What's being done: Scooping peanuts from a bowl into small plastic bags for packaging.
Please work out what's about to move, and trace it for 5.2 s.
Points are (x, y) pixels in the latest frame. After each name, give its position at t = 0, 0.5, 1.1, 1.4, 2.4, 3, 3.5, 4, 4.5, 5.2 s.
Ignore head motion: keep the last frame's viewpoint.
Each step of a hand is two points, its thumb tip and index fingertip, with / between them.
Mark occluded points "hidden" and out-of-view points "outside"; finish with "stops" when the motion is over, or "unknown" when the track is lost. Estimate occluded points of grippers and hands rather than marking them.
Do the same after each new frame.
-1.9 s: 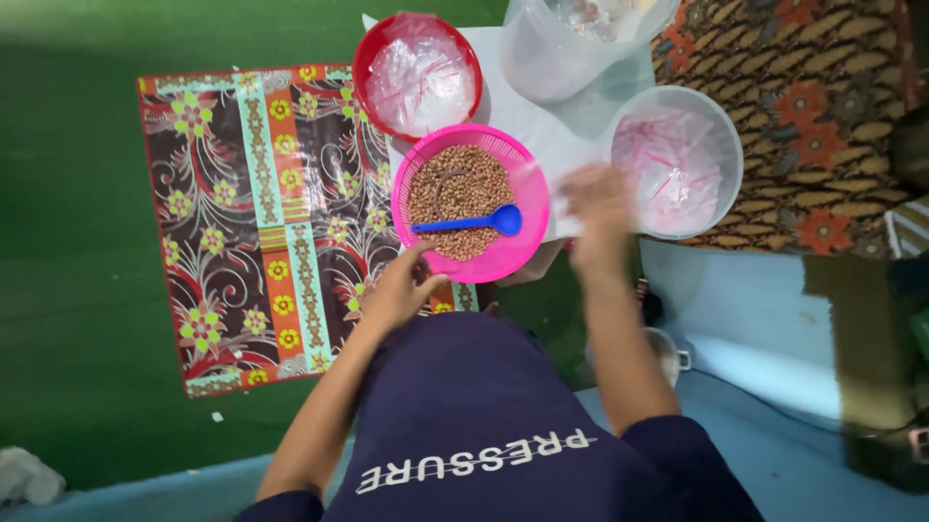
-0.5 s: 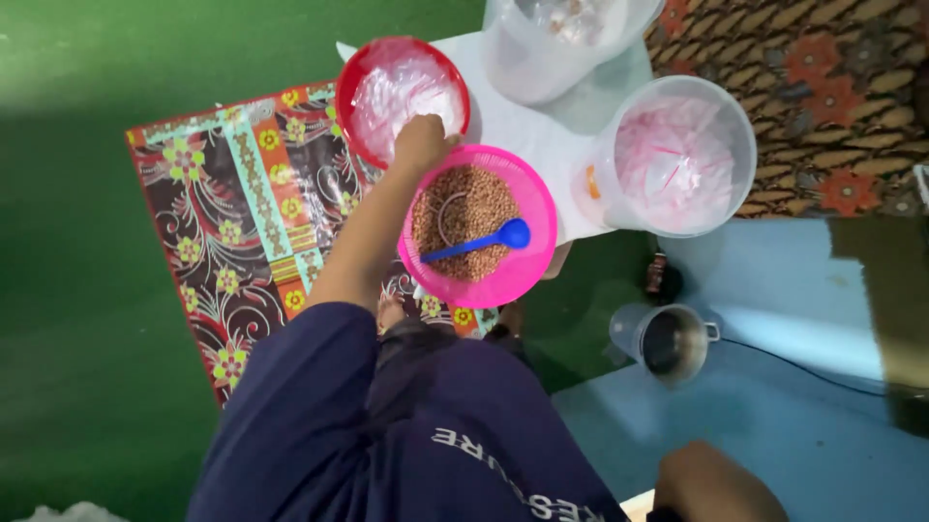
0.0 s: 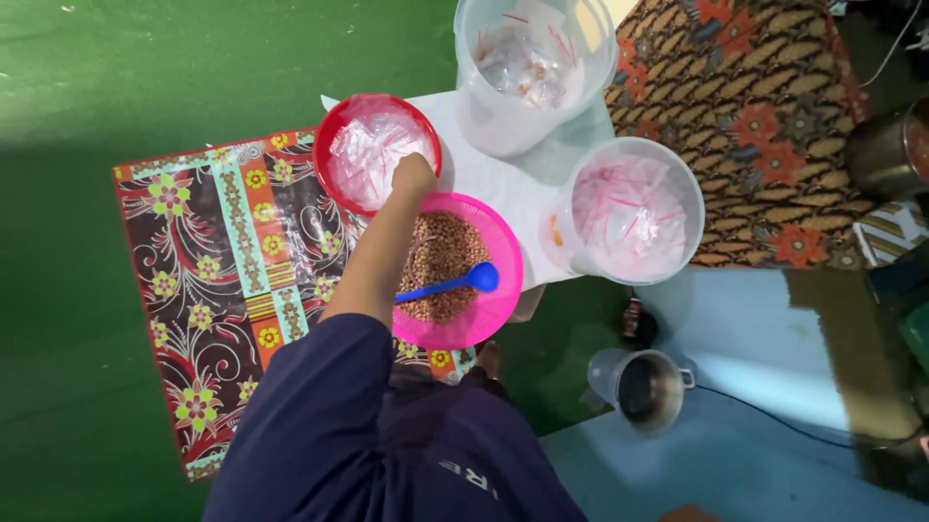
blue plastic spoon: (451, 286) (451, 286) (451, 286) (451, 286) (451, 286) (454, 287) (458, 286) (501, 283) (519, 292) (491, 306)
small clear plastic zip bag: hidden (374, 144) (442, 277) (435, 305) (443, 304) (400, 318) (388, 339) (406, 322) (415, 314) (446, 283)
left hand: (430, 175)/(421, 174) (381, 152)/(380, 149) (438, 293)/(416, 284) (425, 310)/(410, 289) (441, 332)/(446, 329) (406, 330)/(404, 327) (393, 352)/(387, 353) (403, 326)/(402, 326) (418, 323)/(416, 322) (444, 293)/(432, 281)

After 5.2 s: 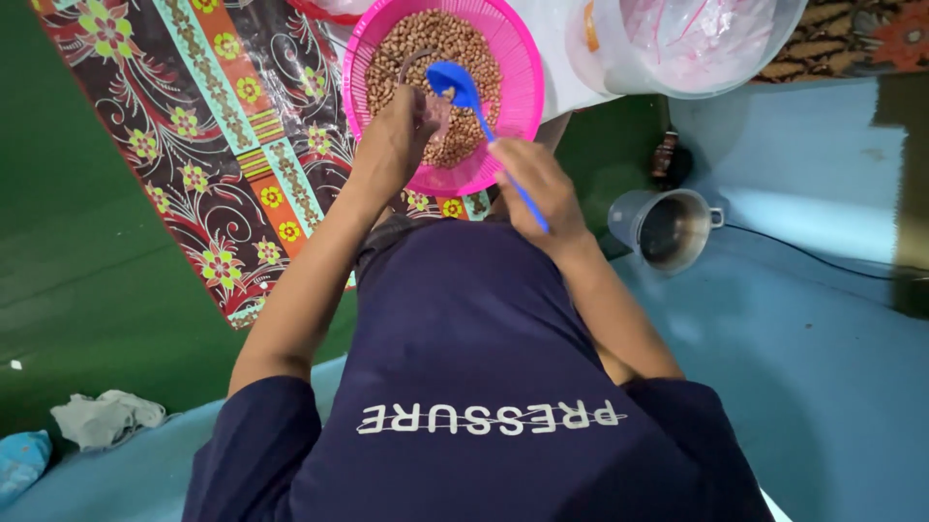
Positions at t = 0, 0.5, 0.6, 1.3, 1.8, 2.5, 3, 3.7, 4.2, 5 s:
blue plastic spoon: (486, 133) (540, 152) (537, 159) (536, 177) (602, 160) (639, 216) (571, 255) (564, 261) (576, 192) (463, 166)
small clear plastic zip bag: (436, 115) (452, 106) (456, 117) (468, 164) outside hidden hidden hidden hidden hidden
small clear plastic zip bag: hidden hidden hidden hidden hidden hidden hidden outside (475, 88) (419, 158)
left hand: (435, 128)/(417, 113) (450, 119)/(448, 110) (457, 128)/(453, 125) (477, 170)/(474, 164) outside (425, 122)/(426, 120) outside outside (470, 99)/(445, 67) (418, 165)/(416, 157)
right hand: (501, 172)/(495, 148) (533, 190)/(525, 156) (525, 153)/(519, 132) (483, 166)/(482, 160) (569, 149)/(574, 136) (592, 205)/(589, 198) (527, 239)/(531, 226) (521, 249)/(523, 234) (532, 172)/(531, 144) (423, 168)/(439, 155)

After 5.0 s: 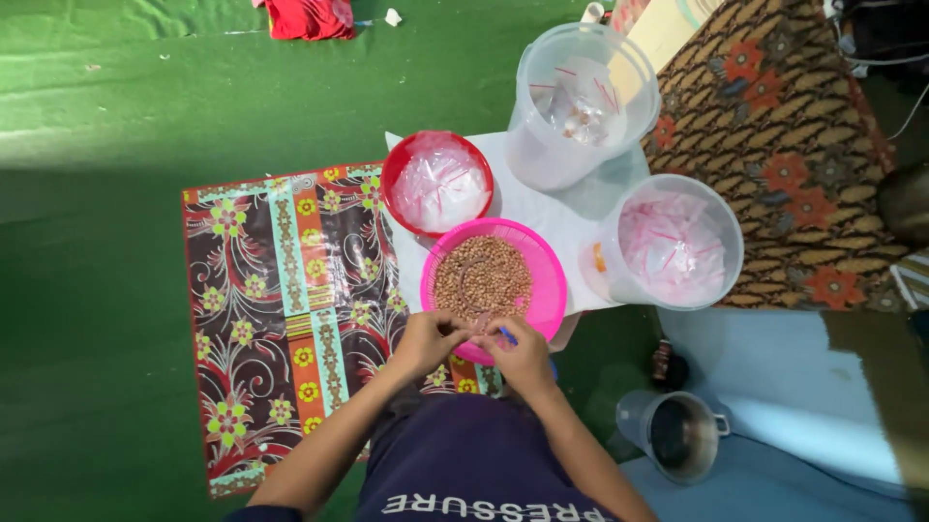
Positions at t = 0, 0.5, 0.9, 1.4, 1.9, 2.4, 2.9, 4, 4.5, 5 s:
blue plastic spoon: (511, 339) (585, 359) (556, 353) (538, 314) (534, 293) (569, 294) (578, 297) (563, 310) (548, 316) (565, 319)
small clear plastic zip bag: (473, 331) (532, 331) (504, 335) (436, 338) (453, 349) (489, 335) (496, 320) (504, 297) (507, 305) (526, 316)
left hand: (471, 336)/(470, 330) (538, 342)/(532, 344) (501, 353)/(508, 345) (433, 351)/(439, 341) (450, 358)/(450, 354) (493, 345)/(483, 346) (493, 326)/(485, 329) (510, 303)/(495, 296) (508, 298)/(499, 300) (508, 321)/(515, 319)
right hand: (477, 338)/(490, 330) (547, 343)/(550, 347) (517, 346)/(520, 345) (542, 300)/(536, 299) (538, 312)/(536, 297) (588, 314)/(581, 300) (597, 321)/(590, 305) (586, 346)/(578, 327) (555, 343)/(548, 327) (546, 323)/(551, 300)

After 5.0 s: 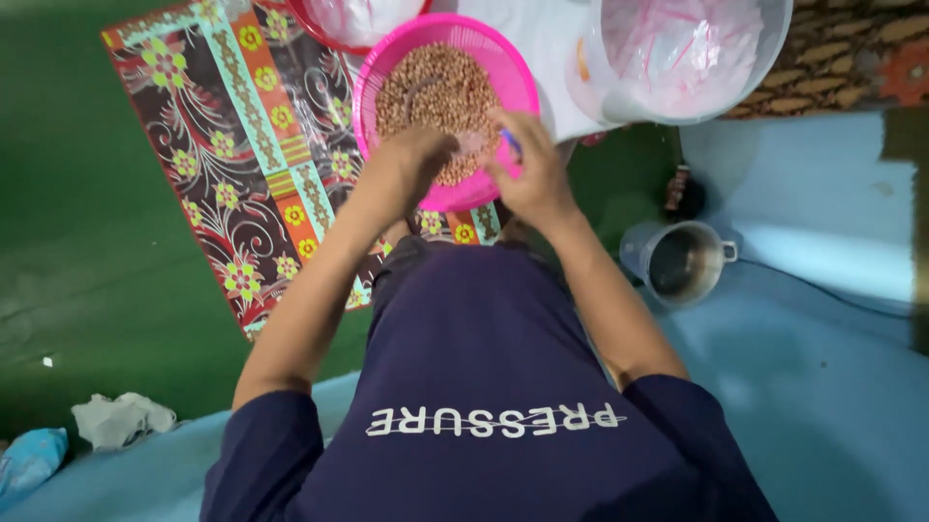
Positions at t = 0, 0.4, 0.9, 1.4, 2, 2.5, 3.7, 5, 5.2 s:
blue plastic spoon: (512, 144) (515, 186) (583, 171) (597, 254) (584, 271) (551, 230) (552, 178) (428, 129) (408, 143)
small clear plastic zip bag: (466, 145) (458, 183) outside hidden hidden hidden hidden hidden hidden
small clear plastic zip bag: hidden hidden hidden hidden hidden outside (492, 171) (367, 186) (365, 189)
left hand: (444, 154)/(452, 151) (460, 188)/(458, 185) outside (372, 21)/(370, 5) outside outside (489, 180)/(487, 163) (365, 192)/(366, 190) (362, 198)/(363, 195)
right hand: (489, 151)/(490, 119) (468, 184)/(467, 177) (558, 160)/(565, 148) (583, 219)/(585, 215) (551, 243)/(554, 237) (519, 211)/(518, 205) (511, 171)/(517, 172) (455, 147)/(449, 132) (423, 174)/(415, 154)

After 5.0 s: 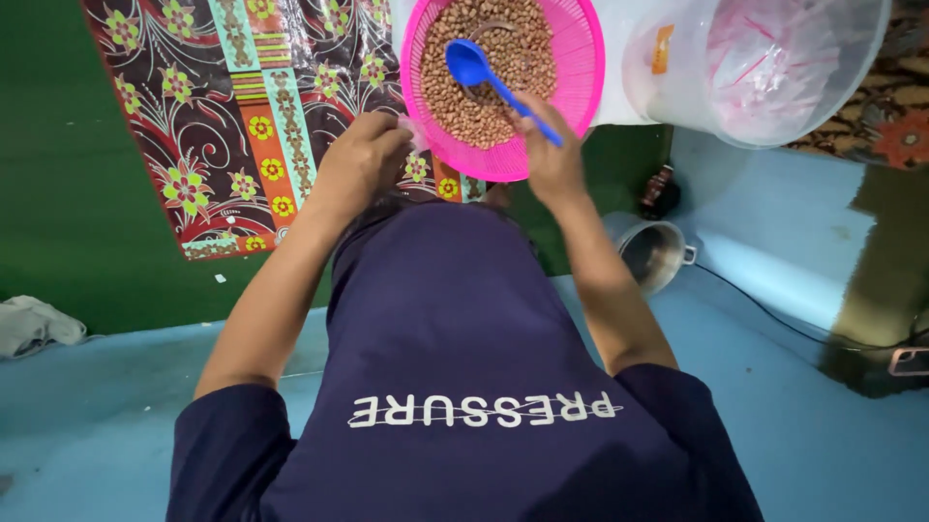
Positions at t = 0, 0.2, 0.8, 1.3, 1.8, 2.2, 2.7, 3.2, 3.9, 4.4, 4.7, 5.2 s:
blue plastic spoon: (499, 88) (467, 97) (528, 102) (593, 116) (583, 134) (570, 139) (595, 188) (580, 193) (647, 207) (612, 268) (592, 287) (580, 269)
small clear plastic zip bag: (412, 136) (404, 138) (438, 128) (490, 114) (514, 104) (502, 102) (514, 134) (519, 170) outside hidden hidden hidden
left hand: (409, 143)/(409, 141) (399, 146)/(401, 144) (438, 141)/(436, 139) (473, 117)/(470, 123) (508, 107)/(497, 107) (498, 104)/(489, 97) (511, 136)/(506, 128) (522, 176)/(518, 172) outside outside outside outside
right hand: (527, 119)/(519, 97) (475, 136)/(471, 112) (554, 137)/(544, 114) (616, 160)/(608, 133) (601, 186)/(596, 159) (585, 191)/(582, 165) (560, 171)/(562, 147) (529, 173)/(531, 166) (631, 192)/(631, 186) (585, 233)/(586, 232) (561, 252)/(563, 249) (545, 237)/(550, 230)

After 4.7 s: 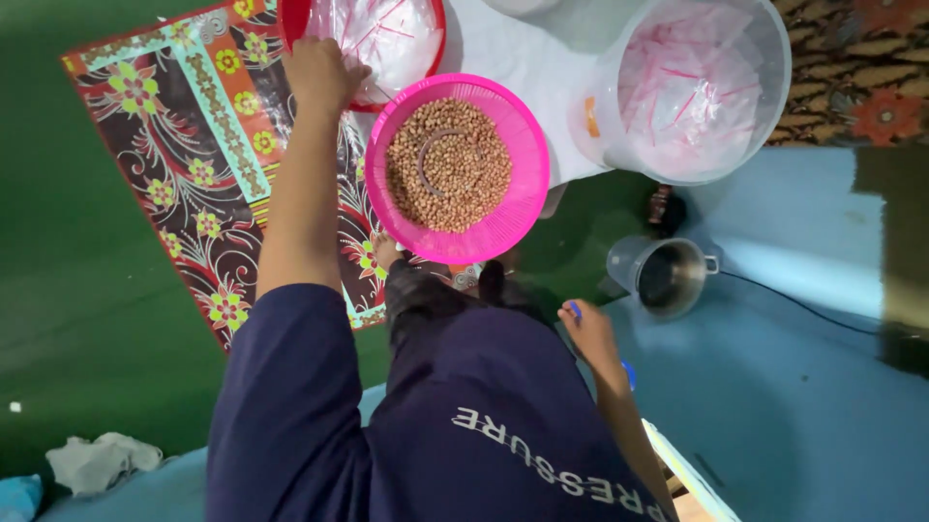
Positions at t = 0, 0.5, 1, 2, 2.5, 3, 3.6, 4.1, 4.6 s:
blue plastic spoon: (599, 339) (582, 325) (564, 290) (514, 265) (530, 244) (515, 198) (529, 193) (555, 197) (538, 225)
small clear plastic zip bag: hidden (348, 52) (316, 54) (453, 253) (464, 243) (410, 242) (419, 240) (455, 221) (477, 194)
left hand: (371, 67)/(332, 55) (341, 51)/(348, 57) (297, 68)/(302, 79) (472, 262)/(451, 235) (453, 270)/(466, 252) (415, 253)/(409, 251) (420, 252)/(416, 248) (454, 231)/(447, 229) (473, 206)/(459, 197)
right hand: (561, 311)/(563, 307) (542, 301)/(545, 293) (518, 276)/(517, 268) (467, 251)/(466, 245) (476, 252)/(484, 246) (537, 197)/(526, 185) (550, 218)/(543, 201) (588, 231)/(576, 210) (570, 275)/(560, 249)

